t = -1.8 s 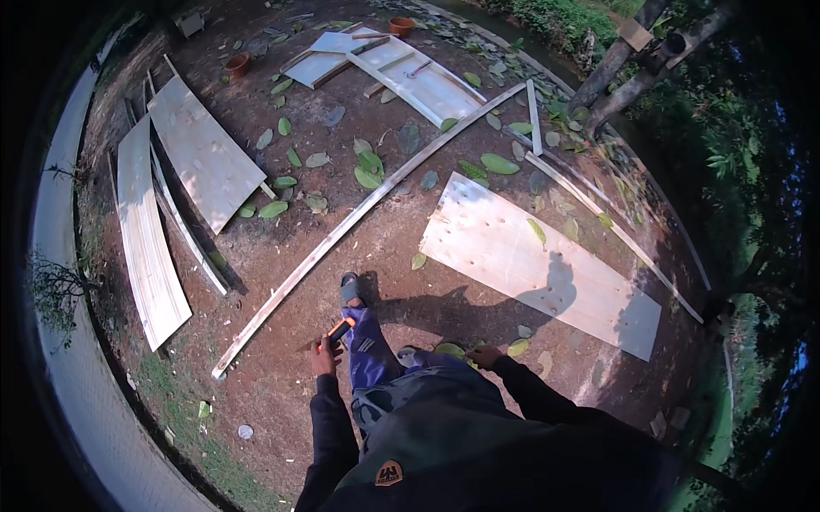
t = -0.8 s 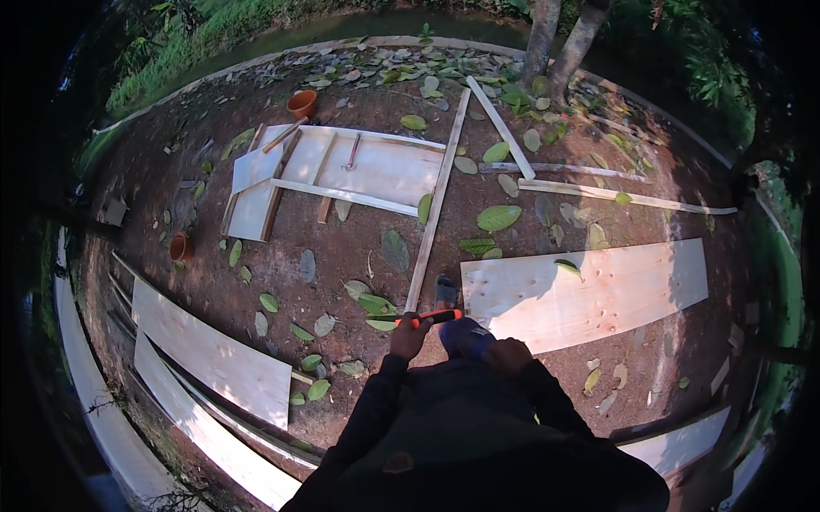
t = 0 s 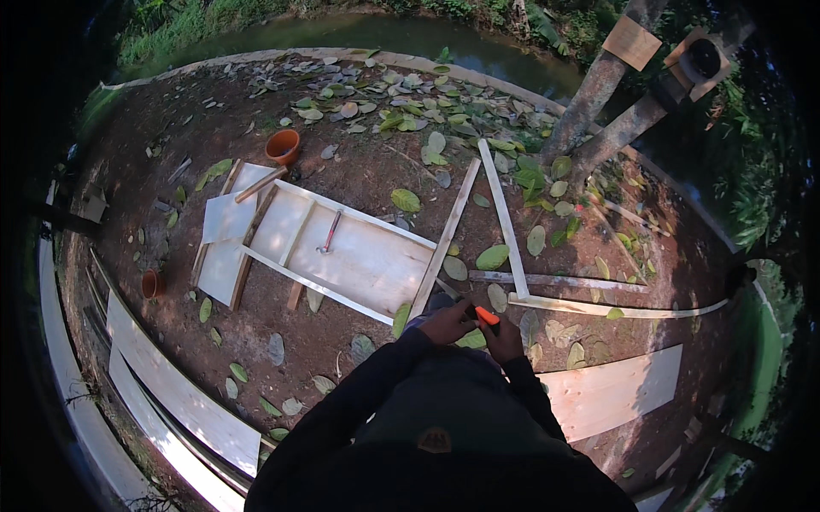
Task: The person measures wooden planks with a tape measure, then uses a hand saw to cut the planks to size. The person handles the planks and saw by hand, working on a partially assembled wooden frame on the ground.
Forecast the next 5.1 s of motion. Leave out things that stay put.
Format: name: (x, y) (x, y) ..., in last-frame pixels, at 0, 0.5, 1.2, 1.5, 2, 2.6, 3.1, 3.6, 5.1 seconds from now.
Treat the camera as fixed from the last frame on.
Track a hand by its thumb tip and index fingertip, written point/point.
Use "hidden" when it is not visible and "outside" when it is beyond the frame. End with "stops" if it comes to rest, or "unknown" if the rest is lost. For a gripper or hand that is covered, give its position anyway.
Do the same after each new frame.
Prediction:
hand saw with orange handle: (471, 307) (498, 233) (471, 139) (420, 123) (314, 74) (318, 136) (340, 153) stops
yellow and black tape measure: hidden (292, 168) (292, 168) (292, 168) (292, 168) (292, 168) (292, 165) (297, 178) (375, 164)
left hand: (471, 323)/(471, 308) (406, 265)/(395, 279) (383, 84)/(380, 93) (368, 50)/(368, 54) (432, 44)/(433, 46) (484, 135)/(487, 138) (408, 186)/(411, 190) (362, 193)/(362, 197) (409, 285)/(414, 288)
right hand: (482, 327)/(491, 322) (492, 243)/(506, 241) (459, 121)/(469, 125) (389, 95)/(389, 105) (338, 67)/(331, 70) (342, 117)/(339, 119) (301, 175)/(293, 173) (298, 188)/(287, 184) (380, 168)/(382, 175)

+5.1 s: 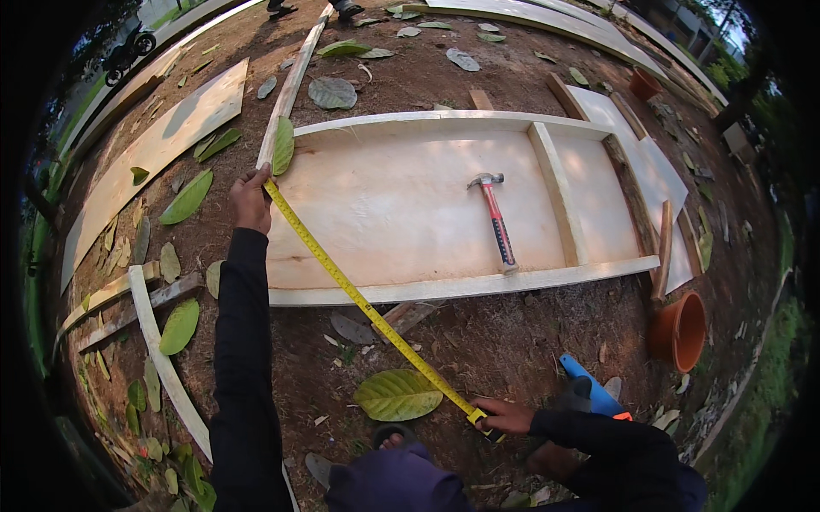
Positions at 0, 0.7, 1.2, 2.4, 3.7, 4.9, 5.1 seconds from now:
yellow and black tape measure: (488, 424) (455, 381) (457, 379) (457, 373) (454, 334) (352, 391) (315, 392)
left hand: (265, 163)/(261, 169) (445, 258)/(441, 265) (443, 266)/(438, 271) (433, 263)/(432, 267) (410, 270)/(415, 280) (278, 335)/(284, 332) (252, 384)/(249, 381)
right hand: (475, 425)/(464, 412) (448, 369)/(437, 357) (450, 369)/(440, 361) (448, 364)/(439, 357) (457, 396)/(446, 385) (377, 404)/(370, 393) (341, 388)/(336, 383)

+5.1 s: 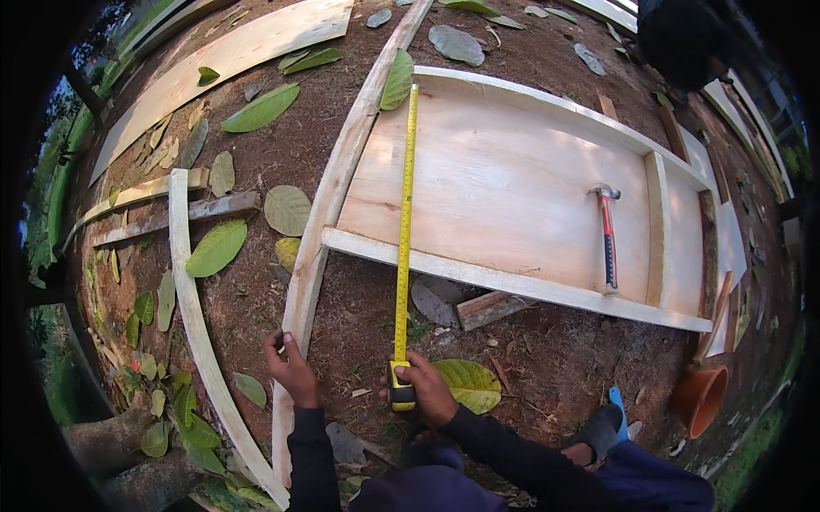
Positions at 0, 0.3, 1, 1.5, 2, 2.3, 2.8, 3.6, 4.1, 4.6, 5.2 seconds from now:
yellow and black tape measure: (401, 388) (393, 364) (394, 358) (356, 348) (298, 335) (296, 337) (386, 372) (411, 354) (404, 296) (403, 269) (389, 242)
left hand: (286, 337)/(282, 331) (316, 327)/(312, 321) (354, 327)/(351, 320) (357, 348)/(348, 339) (390, 353)/(362, 345) (394, 357)/(364, 346) (392, 350)/(368, 341) (338, 474)/(330, 475) (305, 480)/(298, 480) (297, 458)/(279, 453) (311, 429)/(296, 422)
right hand: (398, 368)/(390, 359) (388, 342)/(381, 336) (388, 331)/(383, 336) (351, 320)/(349, 324) (298, 309)/(297, 313) (294, 315)/(297, 315) (386, 350)/(377, 343) (401, 371)/(404, 362) (393, 324)/(398, 308) (388, 293)/(383, 263) (386, 261)/(388, 243)

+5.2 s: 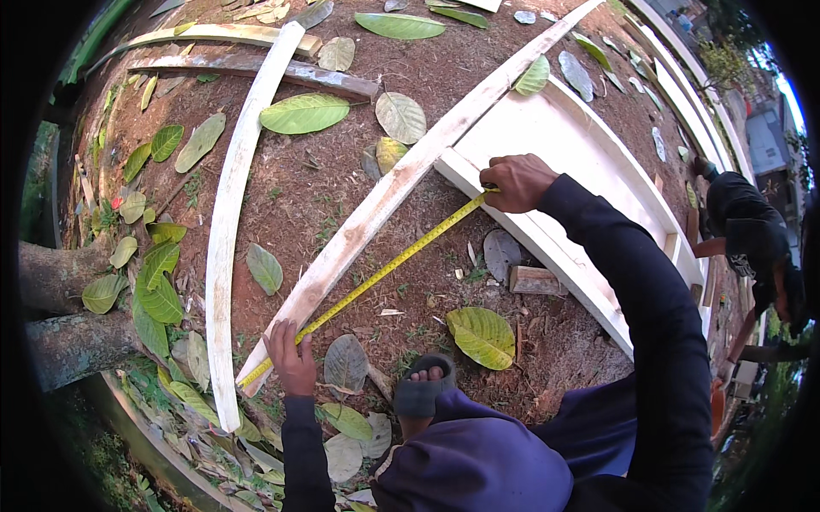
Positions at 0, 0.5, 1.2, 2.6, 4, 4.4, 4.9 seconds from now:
yellow and black tape measure: (497, 189) (464, 146) (440, 135) (442, 130) (404, 154) (338, 208) (461, 274)
left hand: (306, 338)/(292, 326) (297, 324)/(287, 311) (330, 276)/(322, 267) (341, 261)/(331, 254) (341, 259)/(301, 249) (343, 256)/(306, 249) (321, 254)/(302, 258)
right hand: (490, 202)/(492, 190) (454, 161)/(460, 147) (436, 151)/(440, 134) (441, 150)/(446, 132) (402, 181)/(406, 152) (318, 208)/(338, 178) (439, 349)/(444, 315)

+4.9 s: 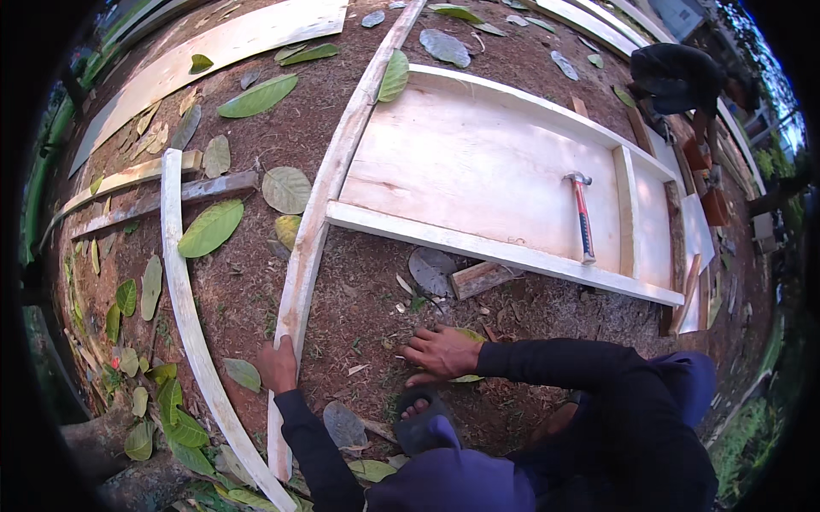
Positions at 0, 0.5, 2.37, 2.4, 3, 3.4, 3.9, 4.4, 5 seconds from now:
hand saw with orange handle: hidden (617, 382) (584, 410) (587, 407) (627, 353) (565, 320) (435, 333) (460, 339) (472, 346)
yellow and black tape measure: (388, 313) (502, 312) (517, 322) stops
long narrow wooden plank: (329, 179) (329, 179) (329, 179) (329, 179) (331, 159) (385, 161) (380, 156) (373, 170) (363, 152)
left hand: (282, 341)/(272, 349) (241, 334)/(247, 344) (260, 335)/(265, 351) (242, 337)/(248, 354) (271, 363)/(262, 370) (341, 370)/(332, 381) (329, 371)/(321, 379) (314, 364)/(303, 372) (287, 370)/(285, 383)
right hand: (412, 384)/(404, 351) (468, 336)/(476, 310) (588, 453)/(594, 448) (591, 449)/(596, 446) (628, 445)/(630, 445) (611, 384)/(618, 376) (513, 348)/(512, 335) (498, 365)/(491, 353) (481, 381)/(468, 357)

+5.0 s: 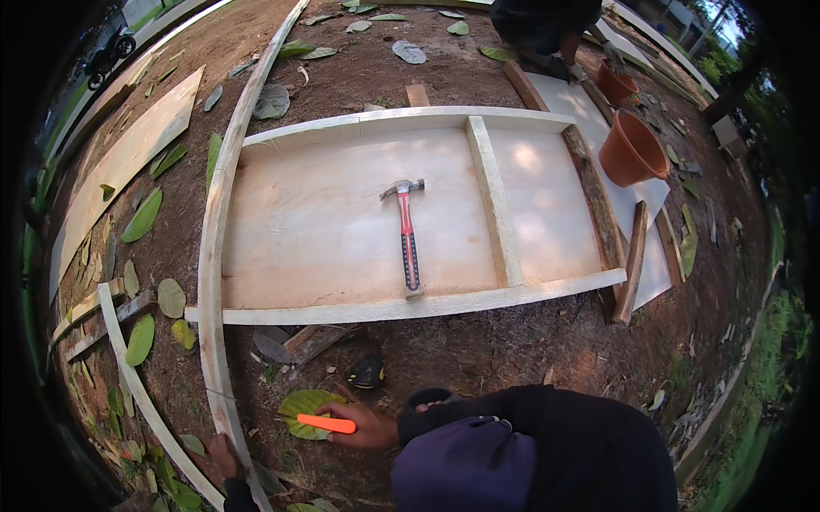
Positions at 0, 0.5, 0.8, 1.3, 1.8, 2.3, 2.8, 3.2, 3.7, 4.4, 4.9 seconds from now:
hand saw with orange handle: (282, 413) (281, 392) (271, 434) (268, 441) (257, 441) (240, 438) (262, 447) (265, 445) (233, 444) (274, 450) (262, 441)
long narrow wooden plank: (211, 243) (219, 294) (224, 333) (222, 335) (226, 337) (228, 335) (230, 336) (230, 331) (226, 334) stops
left hand: (221, 435)/(225, 446) (227, 418)/(238, 430) (235, 425)/(242, 436) (233, 424)/(240, 437) (234, 425)/(240, 437) (235, 425)/(240, 435) (233, 425)/(236, 434) (231, 422)/(236, 432) (223, 432)/(240, 437) stops
right hand: (329, 437)/(316, 414) (336, 412)/(323, 396) (324, 444)/(305, 424) (325, 461)/(302, 440) (304, 457)/(285, 438) (288, 453)/(269, 435) (302, 461)/(284, 443) (307, 461)/(289, 441) (268, 458)/(255, 439) (314, 467)/(293, 447) (304, 456)/(285, 438)

